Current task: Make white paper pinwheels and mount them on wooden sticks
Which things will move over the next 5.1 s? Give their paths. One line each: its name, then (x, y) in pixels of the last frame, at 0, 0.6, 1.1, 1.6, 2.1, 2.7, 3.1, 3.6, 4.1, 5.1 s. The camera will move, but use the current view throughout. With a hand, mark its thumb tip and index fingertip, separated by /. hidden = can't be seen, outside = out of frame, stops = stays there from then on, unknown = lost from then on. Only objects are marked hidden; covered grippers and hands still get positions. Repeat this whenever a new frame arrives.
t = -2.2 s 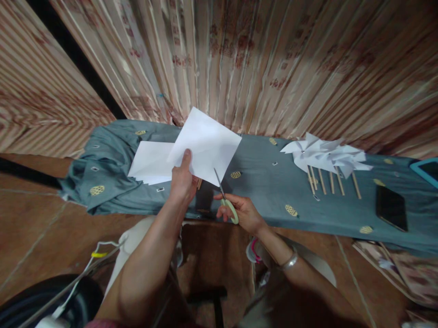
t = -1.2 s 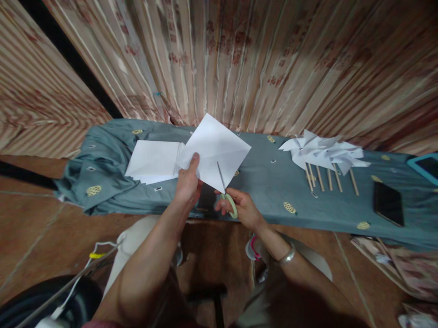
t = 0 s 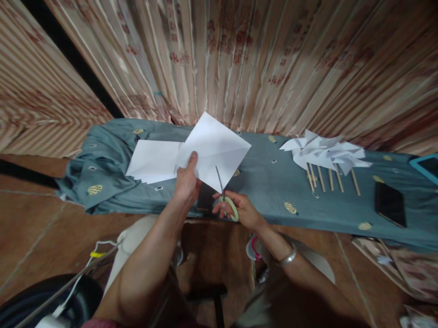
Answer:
creased white paper square: (213, 151) (226, 185) (244, 160) (211, 148) (209, 148) (209, 149) (209, 150) (207, 149) (206, 150) (211, 153)
green-handled scissors: (224, 197) (264, 174) (274, 166) (243, 186) (230, 196) stops
left hand: (195, 152)/(198, 150) (216, 170)/(214, 170) (233, 176)/(237, 168) (196, 154)/(200, 146) (192, 153)/(199, 147) (194, 153)/(199, 147) (195, 153)/(200, 147) (194, 153)/(198, 147) (193, 153)/(197, 146) (197, 155)/(201, 149)
right hand: (216, 205)/(212, 201) (256, 183)/(253, 174) (257, 167)/(261, 168) (237, 192)/(231, 187) (226, 203)/(219, 201) (223, 204)/(218, 202) stops

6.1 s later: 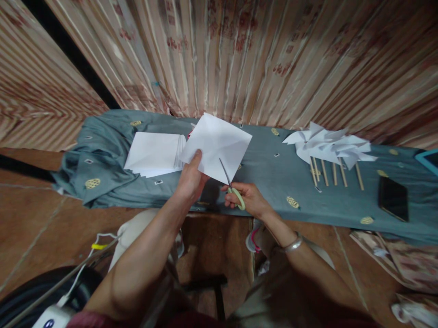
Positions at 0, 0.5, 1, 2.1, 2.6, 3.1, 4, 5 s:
creased white paper square: (216, 148) (219, 149) (218, 149) (220, 151) (219, 158) (241, 187) (210, 141) (216, 142)
green-handled scissors: (231, 187) (232, 186) (232, 186) (231, 188) (274, 171) (271, 170) (241, 191) (236, 195)
left hand: (201, 149)/(205, 144) (203, 151)/(209, 149) (204, 152)/(209, 149) (204, 152)/(210, 149) (205, 155)/(208, 148) (222, 165)/(228, 165) (193, 145)/(202, 139) (200, 147)/(209, 143)
right hand: (221, 199)/(221, 193) (222, 201)/(223, 193) (222, 200)/(222, 193) (222, 199)/(222, 194) (274, 171)/(260, 171) (257, 180)/(258, 175) (238, 198)/(227, 193) (228, 202)/(223, 200)

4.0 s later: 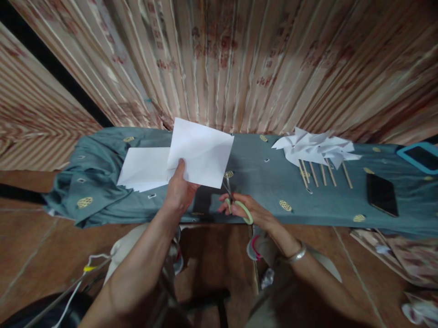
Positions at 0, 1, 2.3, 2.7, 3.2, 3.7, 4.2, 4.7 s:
creased white paper square: (200, 153) (206, 154) (202, 156) (200, 158) (206, 159) (207, 160) (209, 161) (212, 163)
left hand: (183, 158)/(191, 151) (190, 160)/(199, 155) (189, 159)/(195, 157) (202, 165)/(195, 153) (208, 170)/(203, 160) (209, 171)/(203, 160) (212, 173)/(206, 165) (214, 175)/(210, 170)
right hand: (228, 207)/(219, 202) (219, 211)/(216, 209) (218, 216)/(220, 209) (217, 215)/(219, 209) (215, 211)/(217, 205) stops

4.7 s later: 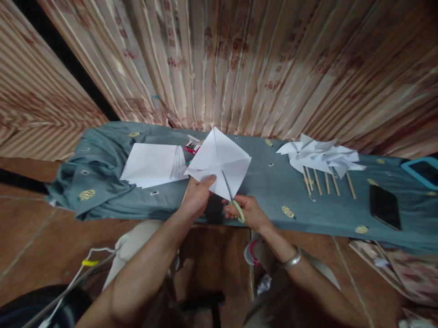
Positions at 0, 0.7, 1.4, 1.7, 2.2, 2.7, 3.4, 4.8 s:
creased white paper square: (218, 164) (218, 165) (208, 161) (230, 186) (235, 171) (217, 163) (204, 156) (209, 157)
green-handled scissors: (233, 200) (232, 199) (256, 199) (268, 178) (265, 174) (243, 185) (235, 201) (229, 204)
left hand: (220, 176)/(215, 171) (219, 176)/(215, 170) (204, 171)/(202, 162) (223, 191)/(220, 184) (219, 169)/(229, 171) (205, 163)/(212, 158) (191, 159)/(196, 151) (196, 160)/(202, 153)
right hand: (220, 210)/(222, 206) (220, 209)/(223, 207) (249, 207)/(247, 205) (254, 185)/(255, 177) (248, 175)/(249, 175) (227, 188)/(231, 190) (223, 205)/(221, 204) (220, 211)/(218, 214)

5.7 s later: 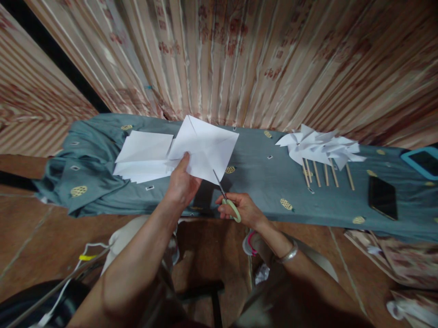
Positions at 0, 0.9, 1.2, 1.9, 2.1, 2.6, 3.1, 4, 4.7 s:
creased white paper square: (203, 150) (209, 154) (213, 157) (213, 156) (215, 158) (214, 159) (202, 153) (235, 172) (232, 175)
green-handled scissors: (225, 198) (227, 196) (228, 195) (227, 194) (229, 194) (229, 195) (246, 191) (279, 168) (276, 170)
left hand: (189, 153)/(194, 144) (196, 157)/(204, 150) (199, 159)/(207, 155) (199, 159)/(206, 155) (203, 160)/(209, 157) (201, 160)/(209, 157) (190, 156)/(192, 145) (228, 171)/(230, 168) (204, 169)/(201, 156)
right hand: (214, 211)/(217, 208) (215, 207)/(217, 205) (216, 206)/(218, 204) (215, 205)/(218, 204) (216, 205)/(218, 203) (216, 204)/(219, 205) (236, 200)/(240, 192) (263, 161)/(258, 159) (244, 172)/(239, 163)

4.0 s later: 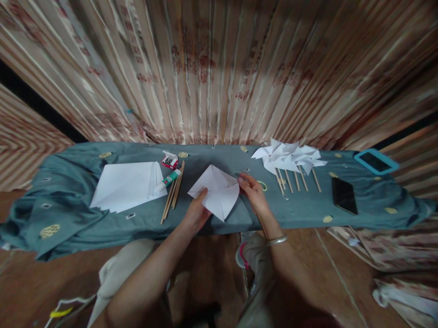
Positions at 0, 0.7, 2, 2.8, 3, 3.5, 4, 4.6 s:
green and white glue stick: (168, 180) (173, 177) (241, 183) (226, 182) stops
left hand: (209, 190)/(211, 187) (185, 191)/(182, 179) (223, 211)/(225, 207) (214, 204)/(221, 200) stops
right hand: (238, 178)/(236, 175) (225, 189)/(220, 181) (243, 176)/(239, 179) (222, 182)/(223, 181) (220, 189)/(221, 184) (221, 191)/(221, 188) stops

